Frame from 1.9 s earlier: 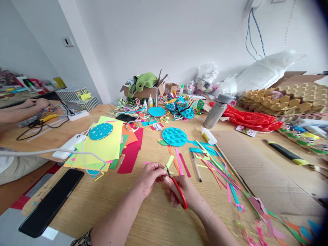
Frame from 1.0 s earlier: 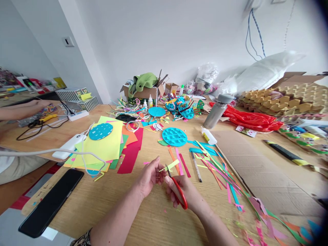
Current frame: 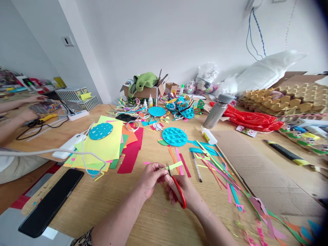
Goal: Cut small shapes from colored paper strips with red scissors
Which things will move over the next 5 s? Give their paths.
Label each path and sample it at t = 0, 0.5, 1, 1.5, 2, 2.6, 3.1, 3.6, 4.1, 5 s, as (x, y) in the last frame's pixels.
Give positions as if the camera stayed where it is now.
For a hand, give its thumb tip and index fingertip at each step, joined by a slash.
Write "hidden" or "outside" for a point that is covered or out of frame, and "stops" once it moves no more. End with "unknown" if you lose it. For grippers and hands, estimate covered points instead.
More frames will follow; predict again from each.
yellow paper strip: (175, 165) (175, 166) (175, 166) (175, 166) (176, 168) (176, 171) (176, 172) hidden hidden hidden

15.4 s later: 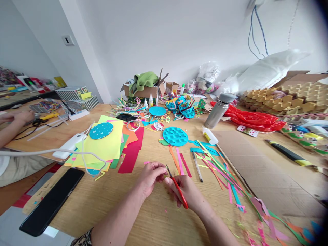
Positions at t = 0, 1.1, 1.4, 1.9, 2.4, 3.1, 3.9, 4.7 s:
red-handled scissors: (178, 187) (179, 187) (179, 187) (178, 186) (179, 186) (178, 187) (181, 184) (191, 177)
small yellow paper flower cutout: (167, 172) (167, 170) (168, 171) (168, 171) (168, 171) (168, 171) (155, 164) (150, 167)
left hand: (168, 169)/(166, 171) (168, 169)/(167, 172) (169, 170)/(166, 172) (169, 171)/(166, 173) (169, 171)/(166, 172) (169, 170)/(166, 173) (157, 164)/(156, 167) (147, 162)/(148, 164)
right hand: (162, 180)/(173, 193) (163, 178)/(172, 193) (163, 179)/(172, 193) (163, 179)/(173, 193) (163, 179)/(174, 193) (163, 180)/(173, 193) (166, 174)/(175, 189) (180, 165)/(184, 178)

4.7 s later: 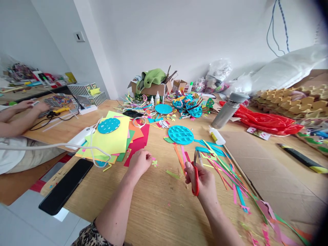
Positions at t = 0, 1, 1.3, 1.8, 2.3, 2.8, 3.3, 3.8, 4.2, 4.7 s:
red-handled scissors: (196, 174) (174, 183) (174, 195) (161, 188) (160, 187) (166, 203) (171, 228) (191, 186) (197, 176) (197, 177)
yellow paper strip: (173, 175) (145, 139) (147, 140) (147, 138) (147, 140) (147, 140) (149, 142) (161, 148) (181, 173) (182, 171)
left hand: (152, 158)/(153, 160) (146, 144)/(144, 144) (149, 146)/(146, 145) (148, 145)/(147, 146) (149, 146)/(147, 146) (149, 146)/(147, 146) (151, 148)/(148, 148) (161, 155)/(159, 154) (181, 177)/(177, 176) (180, 176)/(176, 176)
right hand: (185, 162)/(188, 175) (177, 181)/(168, 173) (175, 189)/(173, 192) (162, 186)/(159, 184) (161, 183)/(159, 183) (172, 203)/(163, 197) (173, 220)/(166, 220) (177, 177)/(177, 183) (182, 169)/(186, 169) (184, 170)/(188, 169)

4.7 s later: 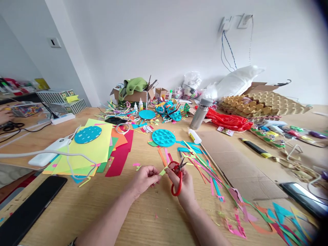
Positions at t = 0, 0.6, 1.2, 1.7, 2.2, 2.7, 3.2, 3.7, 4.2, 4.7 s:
red-handled scissors: (178, 176) (175, 177) (169, 186) (170, 184) (179, 176) (151, 184) (156, 182) (161, 179) (154, 186) (152, 189)
yellow paper strip: (163, 172) (158, 184) (152, 179) (155, 170) (134, 152) (137, 153) (142, 157) (129, 151) (138, 159) (139, 160)
left hand: (163, 177)/(160, 178) (158, 187)/(157, 186) (155, 180)/(155, 181) (159, 178)/(156, 179) (136, 155)/(134, 157) (140, 156)/(137, 159) (146, 160)/(144, 162) (130, 152)/(128, 153) (141, 164)/(141, 166) (142, 164)/(139, 167)
right hand: (166, 170)/(170, 169) (167, 173)/(168, 171) (158, 183)/(161, 183) (156, 179)/(162, 179) (170, 166)/(169, 168) (140, 175)/(145, 190) (144, 174)/(149, 188) (150, 168)/(152, 181) (143, 177)/(144, 192) (140, 181)/(145, 196)

